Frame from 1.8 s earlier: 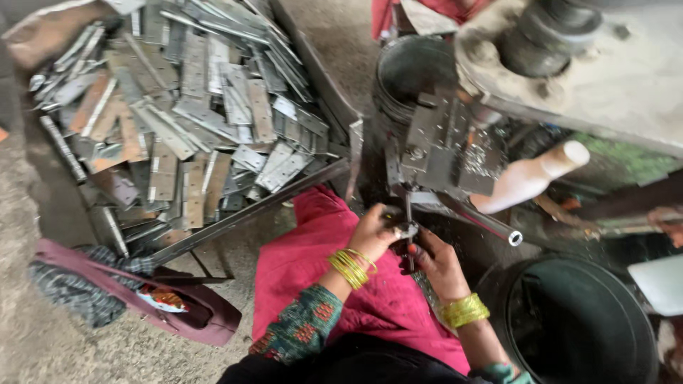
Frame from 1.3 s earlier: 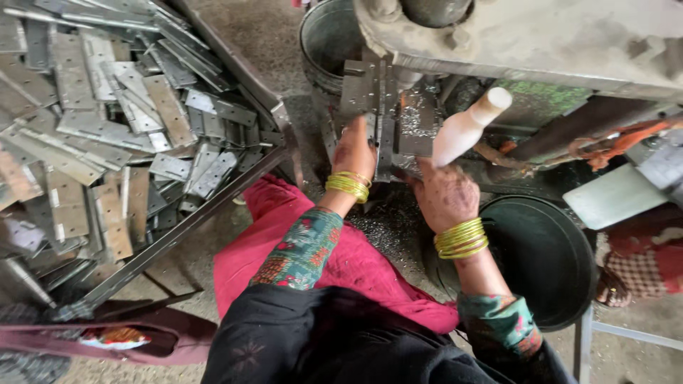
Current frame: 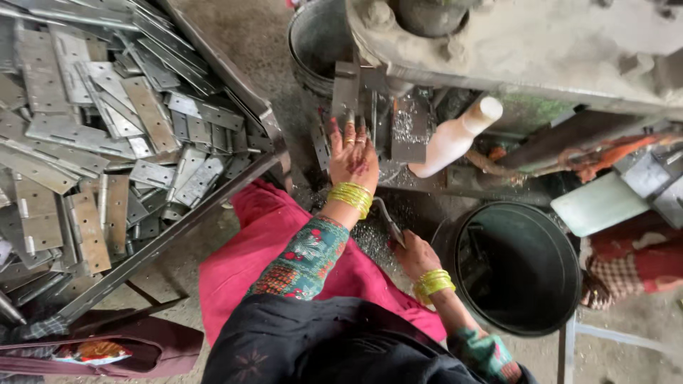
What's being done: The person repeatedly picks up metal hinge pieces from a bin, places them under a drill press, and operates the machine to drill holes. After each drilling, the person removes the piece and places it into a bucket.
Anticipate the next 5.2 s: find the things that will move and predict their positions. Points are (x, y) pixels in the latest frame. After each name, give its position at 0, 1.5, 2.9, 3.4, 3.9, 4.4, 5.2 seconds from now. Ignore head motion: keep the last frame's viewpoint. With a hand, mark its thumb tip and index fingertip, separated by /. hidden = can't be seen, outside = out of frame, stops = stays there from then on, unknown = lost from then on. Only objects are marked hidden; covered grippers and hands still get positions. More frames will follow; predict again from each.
steel hinge: (364, 115) (364, 92) (366, 122) (367, 109) (370, 101) (375, 86) hidden
bent metal drill press lever: (395, 230) (390, 237) (393, 220) (394, 220) (392, 233) (395, 233) (401, 218)
left hand: (370, 148)/(364, 134) (370, 116)/(365, 108) (371, 154)/(367, 146) (366, 146)/(365, 134) (372, 133)/(370, 122) (373, 112)/(368, 92) (176, 133)/(151, 114)
right hand: (395, 244)/(402, 240) (387, 246)/(400, 242) (395, 237)/(408, 228) (395, 240)/(408, 240) (390, 244)/(402, 243) (394, 247)/(405, 242) (416, 216)/(421, 200)

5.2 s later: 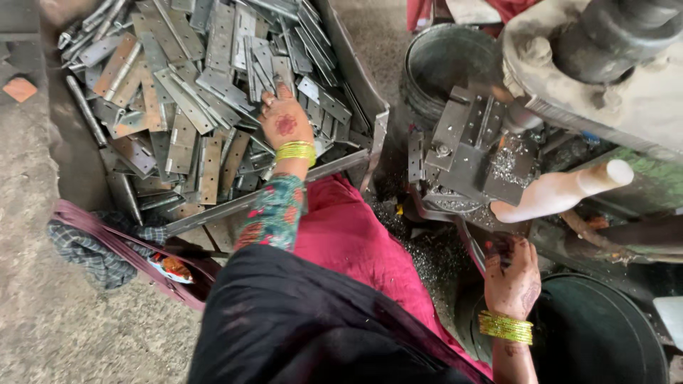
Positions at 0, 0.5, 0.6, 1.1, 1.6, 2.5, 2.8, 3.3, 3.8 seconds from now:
brownish steel hinge: (283, 83) (297, 117) (333, 163) (419, 223) (448, 185) (476, 151) (470, 147) (481, 133) (491, 115)
bent metal drill press lever: (475, 251) (469, 243) (459, 240) (483, 265) (471, 240) (456, 258) (448, 262) (452, 260) (460, 261)
left hand: (290, 108)/(277, 86) (300, 160)/(295, 148) (335, 191)/(328, 179) (407, 243)/(414, 228) (430, 181)/(433, 169) (461, 175)/(458, 170) (460, 173)/(461, 158) (465, 159)/(469, 152) (476, 146)/(474, 139)
right hand: (495, 254)/(506, 240) (473, 255)/(487, 241) (442, 248)/(461, 229) (414, 267)/(434, 224) (480, 246)/(499, 220) (456, 272)/(469, 270) (442, 271)/(456, 270) (443, 274)/(456, 279) (450, 274)/(465, 274)

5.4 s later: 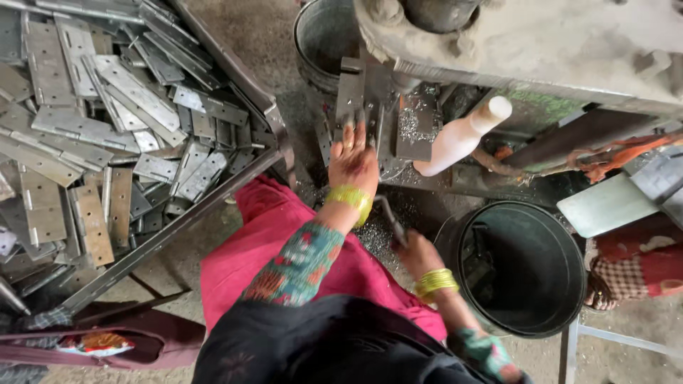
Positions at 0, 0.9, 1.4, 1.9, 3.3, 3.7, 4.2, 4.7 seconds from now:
brownish steel hinge: (369, 126) (377, 102) (371, 88) hidden hidden hidden hidden hidden
rusty tan steel hinge: (94, 226) (94, 226) (94, 226) (94, 226) (94, 226) (89, 232) (353, 153) (378, 139)
bent metal drill press lever: (395, 226) (402, 213) (396, 221) (412, 222) (408, 187) (394, 215) (406, 205) (399, 215)
left hand: (369, 153)/(367, 149) (373, 130)/(372, 119) (361, 119)/(356, 107) (304, 167)/(298, 152) (128, 258)/(103, 237) (94, 239)/(84, 222) (338, 154)/(329, 128) (384, 151)/(385, 125)
right hand: (394, 241)/(408, 241) (402, 238)/(414, 235) (398, 246)/(409, 242) (423, 232)/(434, 217) (427, 170)/(440, 166) (401, 208)/(408, 200) (405, 213)/(421, 201) (400, 225)/(414, 207)

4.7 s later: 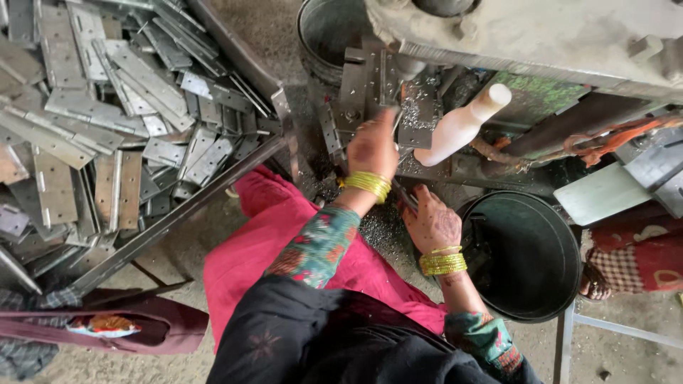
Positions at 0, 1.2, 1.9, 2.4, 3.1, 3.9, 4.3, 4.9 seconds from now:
rusty tan steel hinge: (386, 123) (385, 102) (383, 85) (377, 77) (385, 116) (377, 112) (377, 109) (370, 94)
bent metal drill press lever: (406, 198) (402, 213) (402, 213) (401, 209) (403, 204) (401, 204) (398, 207) (391, 215)
left hand: (392, 135)/(393, 109) (384, 138)/(378, 124) (378, 120)/(378, 107) (385, 133)/(381, 104) (402, 133)/(394, 142) (382, 132)/(375, 113) (374, 142)/(372, 130) (373, 132)/(370, 108)
right hand: (407, 207)/(420, 190) (405, 234)/(417, 232) (404, 233)/(412, 234) (409, 229)/(423, 219) (410, 208)/(422, 194) (404, 214)/(415, 196) (401, 223)/(411, 225) (396, 231)/(402, 231)

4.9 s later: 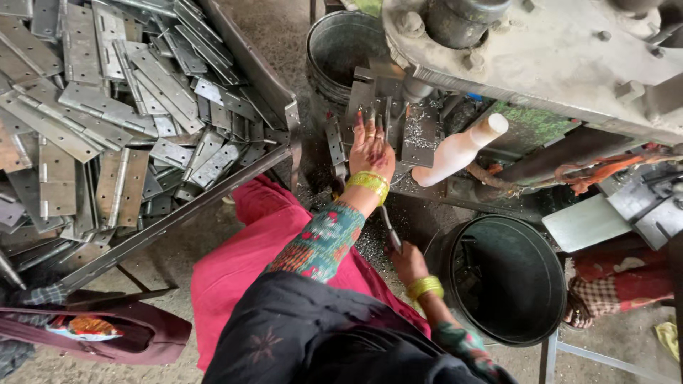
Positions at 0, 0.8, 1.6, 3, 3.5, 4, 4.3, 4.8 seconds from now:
rusty tan steel hinge: (380, 115) (383, 100) hidden hidden hidden hidden hidden hidden
silver steel hinge: (215, 164) (215, 164) (215, 164) (221, 150) (190, 148) (337, 145) (399, 143) (390, 129)
bent metal drill press lever: (392, 233) (395, 225) (428, 191) (428, 191) (420, 195) (423, 215) (422, 222) (402, 234)
left hand: (379, 151)/(378, 128) (381, 129)/(377, 105) (221, 170)/(220, 165) (223, 151)/(227, 150) (170, 151)/(155, 140) (304, 153)/(315, 138) (402, 174)/(407, 153) (387, 164)/(387, 149)
right hand: (393, 249)/(398, 250) (401, 250)/(404, 251) (441, 160)/(445, 156) (353, 246)/(341, 232) (423, 189)/(426, 180) (435, 234)/(439, 218) (429, 236)/(436, 226) (400, 247)/(409, 248)

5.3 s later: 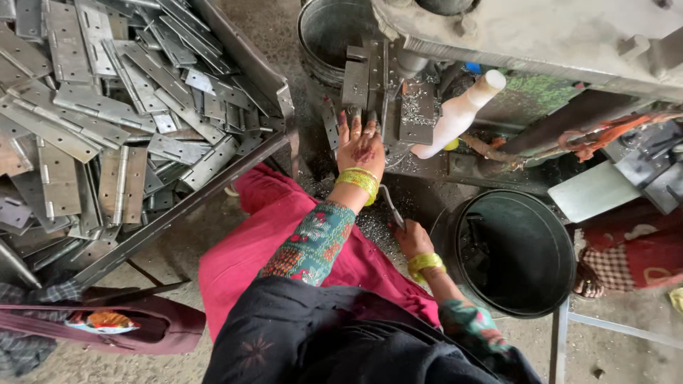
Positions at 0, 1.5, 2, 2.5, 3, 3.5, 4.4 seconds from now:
silver steel hinge: (375, 101) (373, 85) (373, 93) (376, 91) (377, 148) (373, 128) (370, 102)
bent metal drill press lever: (395, 213) (398, 210) (405, 207) (403, 211) (402, 203) (399, 198) (392, 220)
left hand: (374, 139)/(374, 123) (373, 126)/(372, 108) (375, 125)/(374, 103) (378, 112)/(372, 103) (371, 159)/(376, 150) (386, 153)/(373, 134) (374, 128)/(367, 109)
right hand: (392, 227)/(401, 228) (404, 217)/(420, 207) (421, 197)/(424, 186) (419, 203)/(428, 187) (418, 198)/(421, 186) (414, 198)/(420, 185) (393, 232)/(400, 226)

